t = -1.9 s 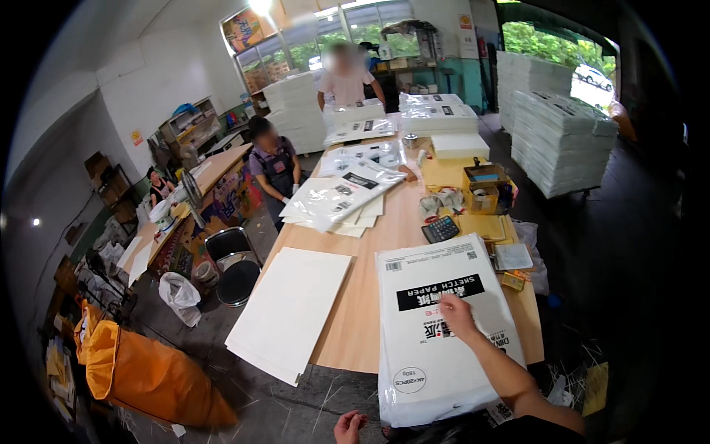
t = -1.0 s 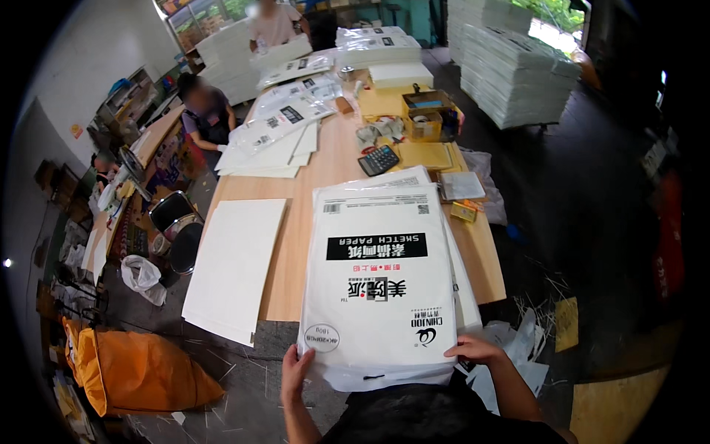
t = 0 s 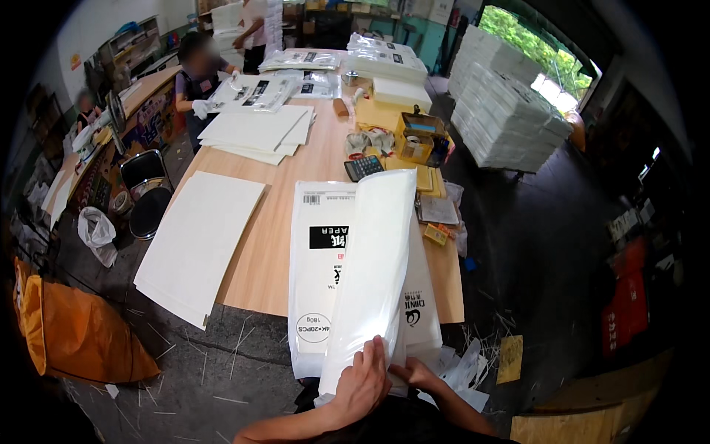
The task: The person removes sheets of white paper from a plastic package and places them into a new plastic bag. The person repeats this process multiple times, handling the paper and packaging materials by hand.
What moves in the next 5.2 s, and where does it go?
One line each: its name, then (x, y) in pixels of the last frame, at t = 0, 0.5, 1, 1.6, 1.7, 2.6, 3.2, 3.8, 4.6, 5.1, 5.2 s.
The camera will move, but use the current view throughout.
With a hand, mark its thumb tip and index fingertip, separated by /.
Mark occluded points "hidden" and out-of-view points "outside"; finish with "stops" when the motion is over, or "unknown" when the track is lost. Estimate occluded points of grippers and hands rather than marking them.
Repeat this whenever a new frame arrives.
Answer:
plastic-wrapped sketch paper pack: (372, 280) (349, 301) (333, 286) (331, 282) (335, 281) (348, 293) (306, 260) (267, 125) stops
plastic-wrapped sketch paper pack: (319, 272) (319, 272) (319, 272) (319, 272) (319, 272) (319, 272) (319, 272) (319, 272) (363, 276) (362, 279) (361, 283)
left hand: (385, 376)/(375, 338) (283, 356)/(281, 332) (309, 355)/(298, 336) (311, 359)/(299, 341) (309, 360)/(296, 340) (273, 379)/(271, 392) (222, 352)/(232, 342) (269, 375)/(270, 369) (274, 322)/(268, 323) (301, 325)/(306, 328) (339, 339)/(337, 345)
right hand: (390, 366)/(387, 366) (415, 355)/(410, 342) (347, 391)/(350, 350) (351, 390)/(354, 349) (354, 388)/(359, 346) (408, 373)/(400, 365) (374, 300)/(367, 292) (287, 247)/(287, 245) (410, 341)/(414, 341) (411, 341)/(405, 336) (408, 345)/(404, 341)

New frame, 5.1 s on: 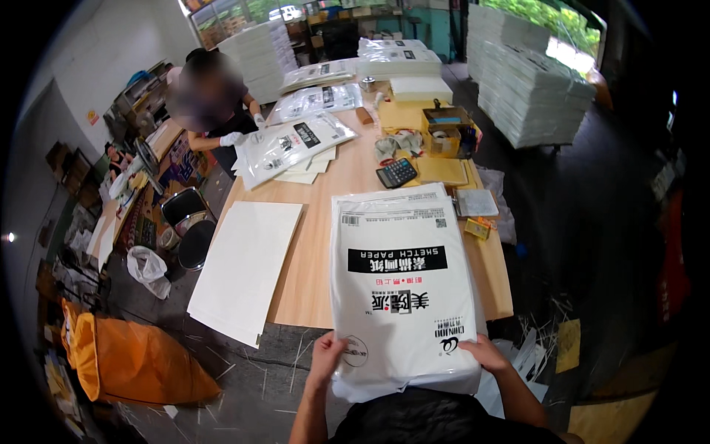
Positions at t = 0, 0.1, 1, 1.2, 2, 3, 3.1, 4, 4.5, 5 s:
plastic-wrapped sketch paper pack: (402, 293) (400, 298) (413, 307) (393, 302) (382, 296) (402, 315) (396, 310) (283, 155) stops
plastic-wrapped sketch paper pack: hidden (390, 208) (390, 208) (390, 208) (390, 208) (390, 208) (390, 208) (390, 208) (403, 283) (397, 280)
left hand: (348, 341)/(353, 343) (384, 352)/(382, 358) (369, 368)/(363, 376) (358, 374)/(350, 383) (370, 372)/(366, 380) (359, 391)/(362, 386) (349, 385)/(352, 380) (323, 380)/(326, 375) (350, 349)/(339, 338) (279, 251)/(256, 238)
right hand: (459, 346)/(454, 341) (457, 350)/(453, 346) (479, 351)/(476, 333) (425, 379)/(432, 342) (390, 393)/(400, 355) (476, 366)/(470, 357) (462, 367)/(457, 355) (412, 277)/(408, 278) (473, 339)/(481, 330) (475, 337)/(484, 325)

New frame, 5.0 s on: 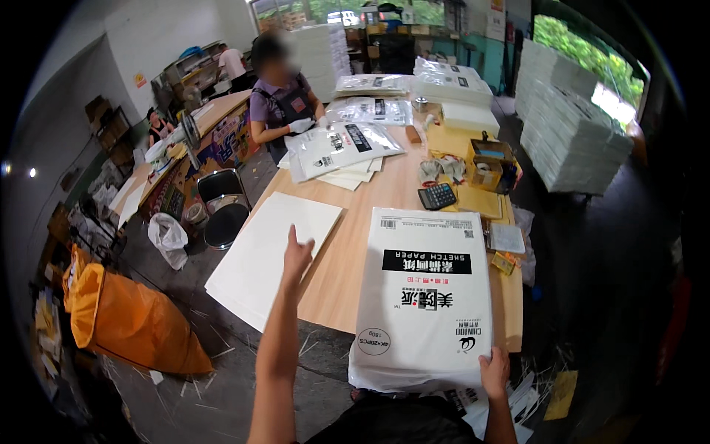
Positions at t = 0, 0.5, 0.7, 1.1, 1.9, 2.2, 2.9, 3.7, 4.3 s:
left hand: (323, 245)/(302, 228) (341, 341)/(349, 339) (351, 358)/(357, 354) (394, 383)/(385, 363) (371, 365)/(362, 359) (368, 367)/(360, 363) (369, 370)/(368, 373) (378, 377)/(373, 365) (370, 379)/(364, 375)
right hand: (486, 362)/(497, 353) (490, 373)/(496, 370) (494, 369)/(497, 367) (503, 362)/(504, 361) (504, 360)/(502, 367) (501, 361)/(497, 371) (502, 363)/(496, 370) (502, 360)/(494, 366) (515, 353)/(507, 356)

